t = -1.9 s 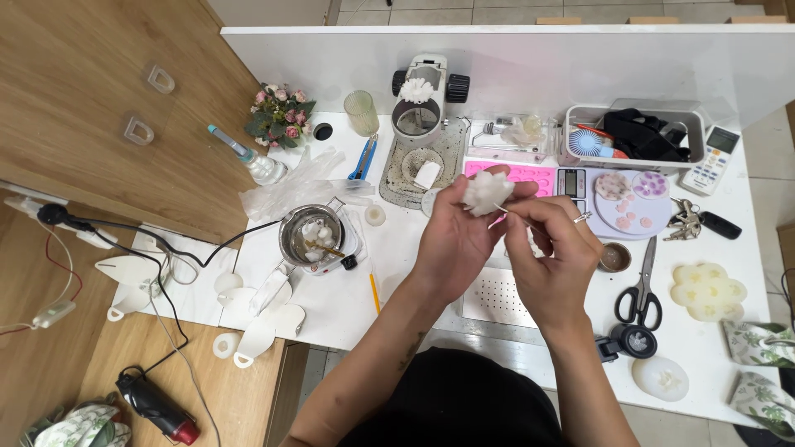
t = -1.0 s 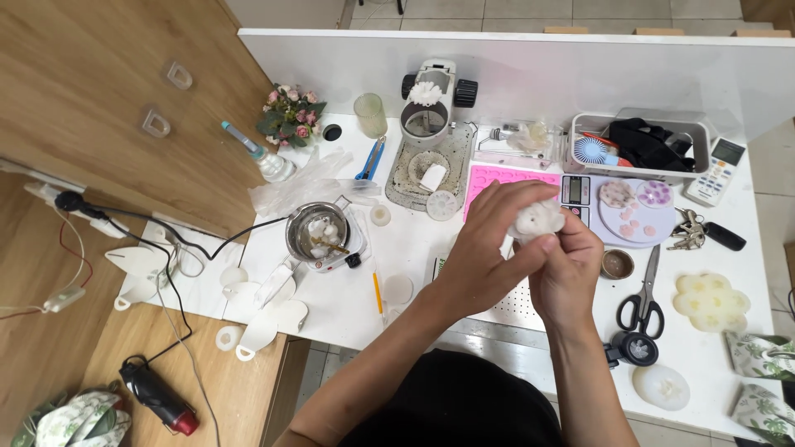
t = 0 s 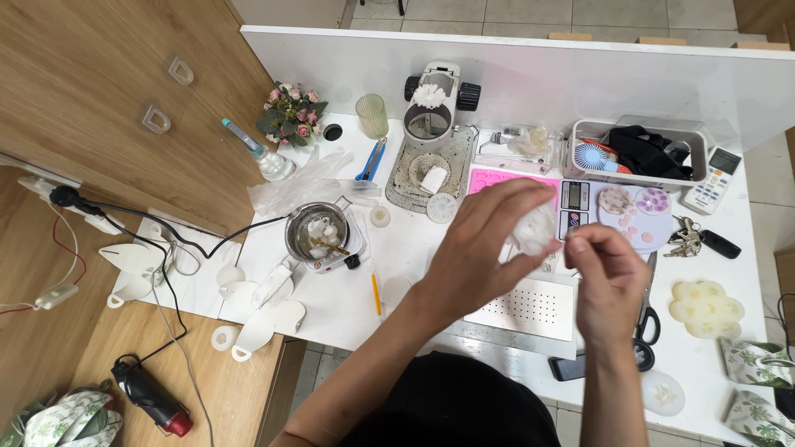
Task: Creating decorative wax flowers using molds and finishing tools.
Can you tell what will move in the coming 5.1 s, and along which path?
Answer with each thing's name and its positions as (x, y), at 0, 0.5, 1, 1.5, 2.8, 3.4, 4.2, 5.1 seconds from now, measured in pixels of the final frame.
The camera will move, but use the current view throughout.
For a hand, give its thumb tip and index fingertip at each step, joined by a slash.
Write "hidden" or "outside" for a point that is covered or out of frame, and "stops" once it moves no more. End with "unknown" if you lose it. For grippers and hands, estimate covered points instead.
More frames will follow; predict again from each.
white wax flower: (534, 230) (514, 223) (526, 228) (527, 233) (494, 211) (484, 205) (537, 230) (504, 203)
thin white wick string: (560, 242) (538, 241) (555, 245) hidden (573, 246) (508, 222) hidden (525, 230)
left hand: (553, 250)/(547, 191) (529, 243)/(535, 189) (529, 240)/(549, 191) (528, 248)/(550, 194) (512, 225)/(504, 178) (451, 184)/(514, 190) (564, 257)/(550, 197) (480, 185)/(528, 186)
right hand: (570, 242)/(566, 241) (554, 247)/(563, 240) (544, 239)/(554, 237) (545, 245)/(552, 234) (590, 254)/(588, 243) (516, 230)/(524, 227) (550, 246)/(540, 221) (531, 253)/(529, 230)

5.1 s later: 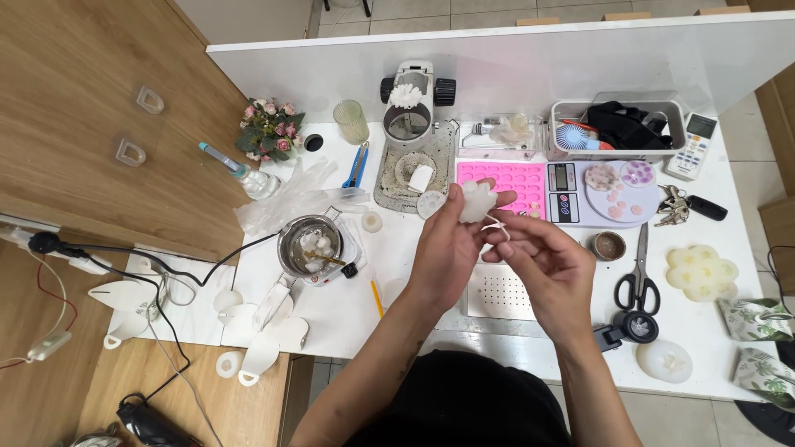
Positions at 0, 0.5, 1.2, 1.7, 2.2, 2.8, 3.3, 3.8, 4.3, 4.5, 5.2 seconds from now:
white wax flower: (476, 201) (488, 208) (483, 207) (499, 213) (514, 219) (503, 254) (524, 249) (592, 178) (592, 178) (592, 178) hidden
metal needle tool with wooden handle: hidden hidden hidden hidden hidden hidden hidden hidden hidden (605, 201) (604, 236)
thin white wick string: (498, 226) (500, 222) (499, 221) (509, 227) (511, 256) (513, 284) (551, 244) (586, 207) (586, 207) (586, 207) (584, 215)
left hand: (448, 187)/(496, 184) (459, 197)/(504, 186) (459, 197)/(503, 183) (476, 196)/(517, 196) (493, 209)/(531, 202) (520, 269)/(514, 242) (526, 273)/(522, 243) (502, 251)/(498, 244) (529, 235)/(527, 224) (556, 228)/(559, 211) (575, 225)/(575, 220)
right hand: (504, 249)/(501, 227) (507, 229)/(511, 213) (507, 241)/(509, 219) (516, 229)/(522, 223) (523, 232)/(534, 232) (563, 277)/(566, 271) (601, 314)/(598, 317) (660, 227)/(667, 239) (615, 200)/(601, 189) (619, 210)/(607, 195) (613, 247)/(595, 222)

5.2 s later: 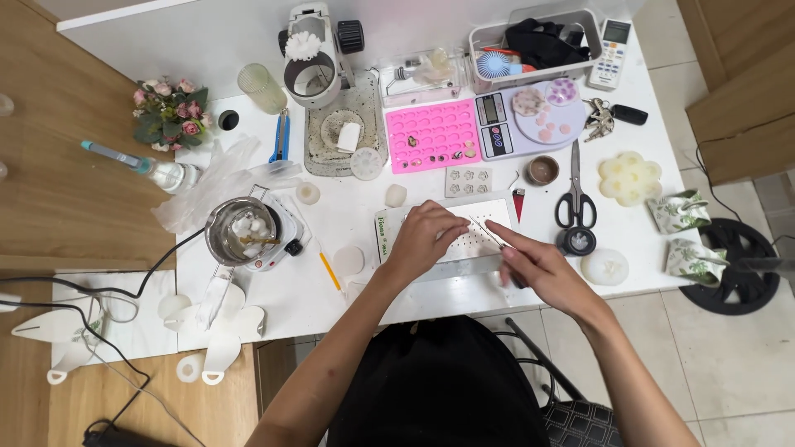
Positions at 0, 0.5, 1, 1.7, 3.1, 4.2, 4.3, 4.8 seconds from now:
white wax flower: hidden hidden hidden (477, 213) (439, 198) hidden hidden hidden
metal needle tool with wooden handle: (494, 240) (475, 226) (500, 213) (490, 149) (496, 163) (501, 128) (507, 128) (512, 149)
left hand: (465, 231)/(466, 225) (464, 230)/(464, 223) (476, 218)/(476, 212) (479, 189)/(477, 187) (467, 191)/(461, 187) (481, 142)/(475, 141) (485, 146)/(484, 140) (499, 168)/(508, 164)
right hand: (504, 252)/(486, 224) (481, 240)/(468, 215) (548, 239)/(509, 212) (536, 182)/(504, 155) (551, 225)/(520, 163) (584, 175)/(514, 120) (588, 161)/(537, 139) (568, 155)/(563, 155)

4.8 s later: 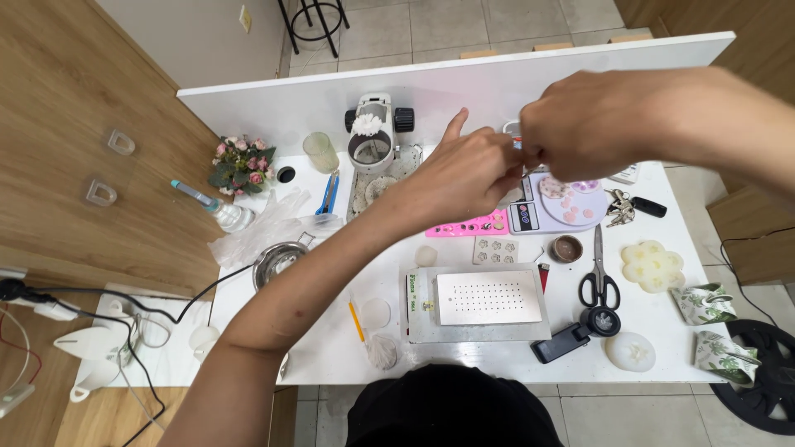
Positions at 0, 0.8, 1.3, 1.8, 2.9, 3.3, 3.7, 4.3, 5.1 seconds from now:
white wax flower: hidden (520, 214) (465, 182) (457, 161) (464, 157) (461, 190) (452, 196) (457, 186) (461, 176)
metal needle tool with wooden handle: (521, 166) (528, 192) (490, 153) hidden (513, 170) (494, 170) (471, 169) (478, 162) (485, 156)
thin white wick string: hidden hidden hidden hidden (474, 158) (465, 167) (462, 170) (468, 164) (471, 155)
left hand: (511, 178)/(518, 177) (535, 224)/(524, 195) (488, 186)/(472, 162) (458, 186)/(459, 150) (461, 168)/(454, 156) (457, 176)/(447, 170) (452, 175)/(442, 176) (455, 172)/(445, 170) (452, 161)/(446, 160)
right hand: (563, 159)/(560, 163) (542, 174)/(534, 191) (514, 157)/(498, 157) (517, 175)/(497, 175) (530, 158)/(498, 161) (519, 166)/(486, 168) (530, 175)/(486, 169) (492, 162)/(488, 152) (493, 154)/(486, 162)

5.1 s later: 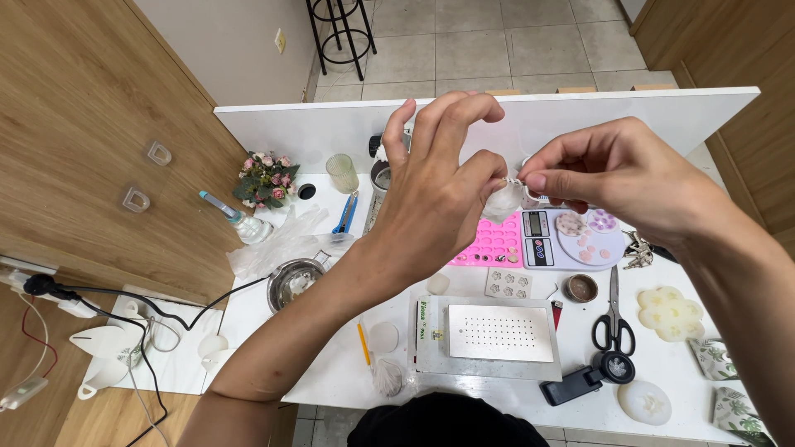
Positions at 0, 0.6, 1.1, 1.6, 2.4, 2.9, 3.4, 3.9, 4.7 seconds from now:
white wax flower: (502, 201) (492, 215) (474, 205) (478, 211) (480, 206) (491, 198) (483, 207) (490, 188) (495, 206)
metal needle tool with wooden handle: (527, 184) hidden hidden hidden (495, 182) (526, 176) (530, 177) hidden hidden
thin white wick string: (514, 181) (501, 184) (484, 177) (488, 183) (487, 181) (496, 175) (490, 177) (495, 163) (502, 180)
left hand: (495, 185)/(490, 183) (498, 193)/(486, 195) (480, 188)/(468, 184) (481, 189)/(475, 190) (473, 188)/(470, 187) (487, 182)/(475, 181) (483, 181)/(473, 186) (475, 165)/(477, 164) (493, 183)/(479, 190)
right hand: (536, 183)/(527, 189) (522, 185)/(521, 180) (499, 180)/(501, 171) (510, 184)/(500, 173) (497, 188)/(505, 180) (509, 178)/(511, 169) (518, 178)/(500, 168) (513, 169)/(512, 158) (523, 178)/(515, 171)

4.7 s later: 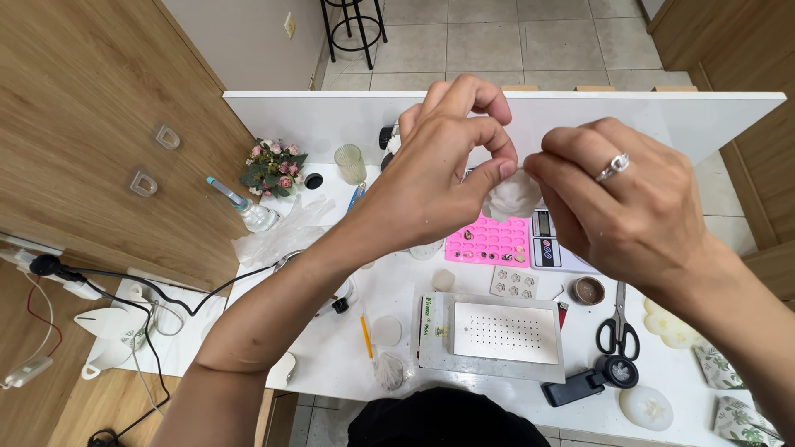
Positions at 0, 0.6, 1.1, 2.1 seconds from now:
white wax flower: (512, 196) (509, 202) (503, 195) (491, 175)
metal needle tool with wooden handle: hidden (556, 168) (517, 167) (512, 158)
thin white wick string: (520, 169) (519, 159) (514, 162) (513, 146)
left hand: (511, 172)/(495, 179) (501, 179)/(491, 183) (499, 177)/(497, 176) (431, 152)/(484, 136)
right hand: (544, 168)/(537, 159) (544, 185)/(527, 172) (534, 164)/(527, 159) (521, 156)/(523, 148)

